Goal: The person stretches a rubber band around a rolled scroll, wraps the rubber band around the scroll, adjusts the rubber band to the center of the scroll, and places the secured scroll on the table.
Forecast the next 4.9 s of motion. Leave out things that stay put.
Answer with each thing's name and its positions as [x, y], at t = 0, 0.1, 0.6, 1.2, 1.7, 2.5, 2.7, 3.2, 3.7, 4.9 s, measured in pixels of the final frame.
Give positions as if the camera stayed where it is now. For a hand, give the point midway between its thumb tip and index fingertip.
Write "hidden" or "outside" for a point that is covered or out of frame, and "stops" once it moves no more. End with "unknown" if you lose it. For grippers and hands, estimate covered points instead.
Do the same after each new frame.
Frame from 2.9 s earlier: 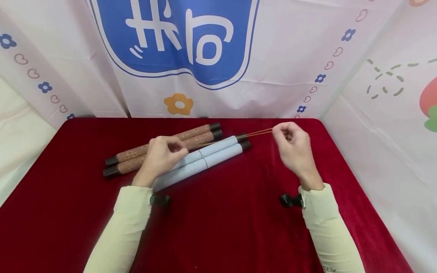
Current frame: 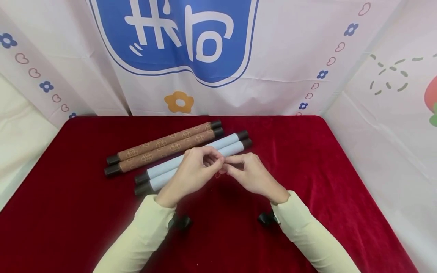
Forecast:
brown patterned rolled scroll: [165, 149] [165, 149] [165, 149] [165, 149] [165, 146] [160, 141] [153, 140] [148, 148] [162, 163] [179, 180]
tan rubber band: [221, 167] [224, 161] [229, 155] [235, 159] [241, 158] [236, 158] [235, 157] [235, 153] [239, 147] [235, 164]
left hand: [218, 161] [220, 162] [224, 170] [188, 155] [161, 145] [157, 143] [152, 141] [148, 150] [155, 165] [174, 181]
right hand: [213, 165] [214, 161] [221, 146] [224, 156] [230, 157] [226, 156] [225, 156] [224, 150] [225, 145] [228, 156]

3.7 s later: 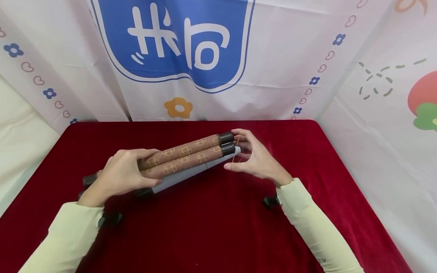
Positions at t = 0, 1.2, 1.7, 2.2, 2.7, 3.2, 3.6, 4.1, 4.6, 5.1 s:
brown patterned rolled scroll: [163, 165] [179, 182] [187, 190] [187, 188] [186, 192] [186, 196] [191, 195] [188, 189] [191, 173] [187, 174]
tan rubber band: [236, 150] [233, 166] [241, 175] [238, 170] [232, 174] [230, 172] [229, 165] [227, 172] [225, 180] [227, 176]
left hand: [156, 168] [174, 183] [180, 191] [182, 190] [180, 197] [180, 201] [192, 193] [230, 175] [220, 160] [216, 157]
right hand: [223, 148] [225, 159] [230, 154] [233, 164] [229, 173] [227, 169] [223, 159] [222, 164] [225, 207] [224, 206]

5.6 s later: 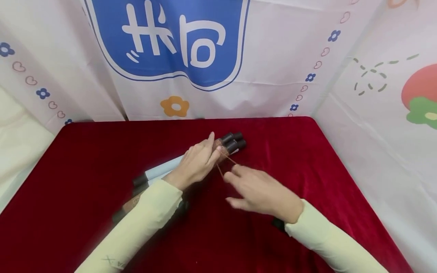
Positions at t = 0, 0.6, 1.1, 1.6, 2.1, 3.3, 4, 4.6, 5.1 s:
brown patterned rolled scroll: [181, 182] [188, 195] [184, 189] [178, 191] [179, 192] [179, 193] [186, 178] [189, 171] [191, 167]
tan rubber band: [224, 164] [233, 172] [227, 166] hidden hidden [215, 167] [216, 161] [211, 160] [206, 160]
left hand: [212, 141] [220, 163] [216, 154] [229, 159] [222, 171] [218, 174] [219, 164] [215, 161] [211, 162]
right hand: [220, 191] [243, 188] [239, 151] [225, 146] [227, 146] [228, 145] [238, 137] [242, 135] [244, 133]

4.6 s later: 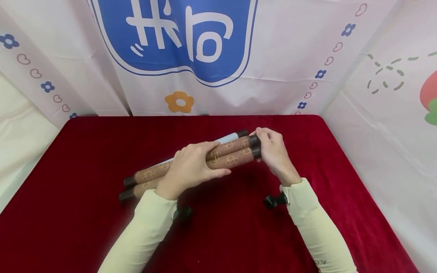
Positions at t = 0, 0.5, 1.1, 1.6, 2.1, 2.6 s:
brown patterned rolled scroll: [193, 168] [194, 165] [198, 157] [194, 154] [165, 140] [166, 143]
tan rubber band: [215, 158] [210, 157] [206, 154] [199, 152] [170, 137] [171, 141]
left hand: [220, 159] [216, 160] [206, 158] [193, 156] [164, 141] [165, 143]
right hand: [248, 133] [250, 131] [257, 128] [249, 131] [239, 151] [236, 159]

